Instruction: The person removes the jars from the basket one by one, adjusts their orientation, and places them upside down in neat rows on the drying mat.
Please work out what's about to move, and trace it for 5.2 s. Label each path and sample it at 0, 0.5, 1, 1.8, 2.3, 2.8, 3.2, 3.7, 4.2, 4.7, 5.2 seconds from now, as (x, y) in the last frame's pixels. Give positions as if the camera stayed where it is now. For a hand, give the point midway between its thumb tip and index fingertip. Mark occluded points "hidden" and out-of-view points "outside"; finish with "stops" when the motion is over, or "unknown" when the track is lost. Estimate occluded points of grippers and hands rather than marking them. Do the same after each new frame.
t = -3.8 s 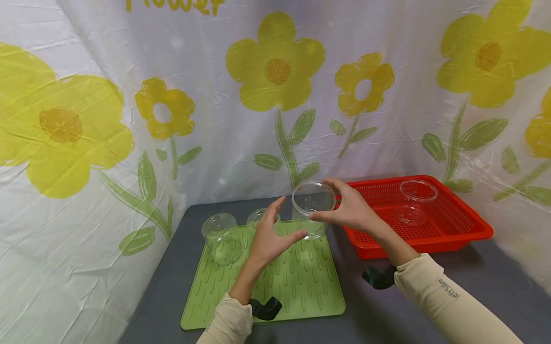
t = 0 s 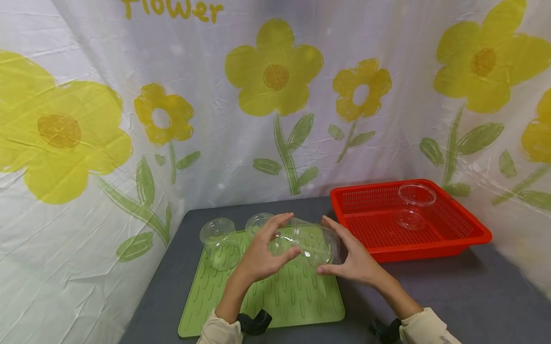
clear plastic jar: (306, 243) (307, 242) (307, 241) (306, 246) (307, 246) (304, 233) (306, 230) (308, 227) (311, 229) (308, 234) (307, 234)
left hand: (292, 231) (285, 232) (284, 233) (308, 251) (306, 249) (297, 237) (296, 232) (278, 228) (212, 240) (183, 262) (192, 273)
right hand: (313, 242) (315, 240) (314, 240) (309, 245) (308, 243) (313, 229) (309, 225) (311, 220) (310, 220) (308, 224) (305, 225)

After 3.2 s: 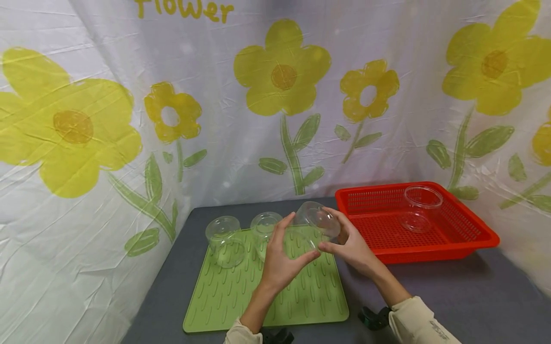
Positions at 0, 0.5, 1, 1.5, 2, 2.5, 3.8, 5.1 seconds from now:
left hand: (302, 231) (283, 226) (218, 237) (189, 258) (197, 270) (201, 273) stops
right hand: (315, 224) (316, 220) (315, 219) (313, 224) (310, 224) (309, 225) (395, 182) (421, 200)

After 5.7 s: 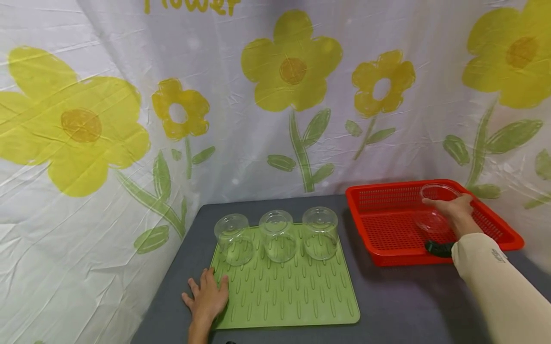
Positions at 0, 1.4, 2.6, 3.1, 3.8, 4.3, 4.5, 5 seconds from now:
clear plastic jar: (436, 208) (403, 193) (337, 202) (323, 212) (316, 215) (315, 220) (318, 225) (322, 232)
left hand: (215, 271) (213, 263) (308, 204) (313, 204) (298, 205) (303, 204) (311, 208) (320, 218)
right hand: (443, 197) (403, 177) (336, 186) (325, 197) (320, 207) (318, 214) (316, 220) (316, 228)

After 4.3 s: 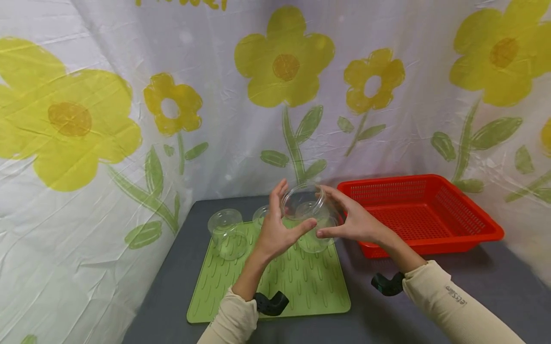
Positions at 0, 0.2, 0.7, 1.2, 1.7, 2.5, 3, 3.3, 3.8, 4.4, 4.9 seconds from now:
clear plastic jar: (308, 213) (311, 218) (315, 225) (314, 224) (313, 223) (311, 231) (309, 231) (308, 231) (307, 228) (311, 223) (311, 224)
left hand: (296, 198) (304, 202) (312, 212) (304, 211) (294, 209) (316, 232) (313, 236) (311, 236) (307, 232) stops
right hand: (311, 208) (309, 214) (309, 222) (311, 222) (312, 223) (309, 231) (307, 228) (309, 226) (312, 217) (308, 215) (307, 214)

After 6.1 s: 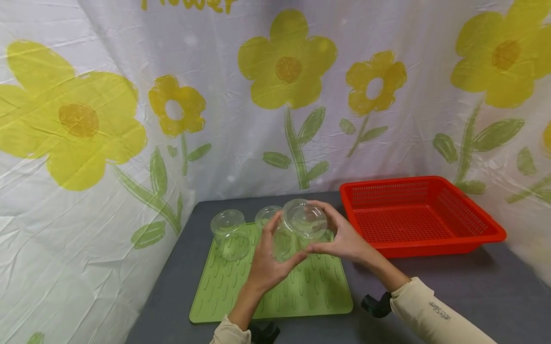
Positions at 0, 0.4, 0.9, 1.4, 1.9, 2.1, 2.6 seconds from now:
clear plastic jar: (300, 228) (293, 234) (281, 248) (266, 258) (244, 268) (240, 267) (238, 269)
left hand: (289, 233) (257, 231) (204, 239) (204, 265) stops
right hand: (302, 224) (294, 225) (282, 238) (265, 247) (244, 256) (240, 256) (235, 258)

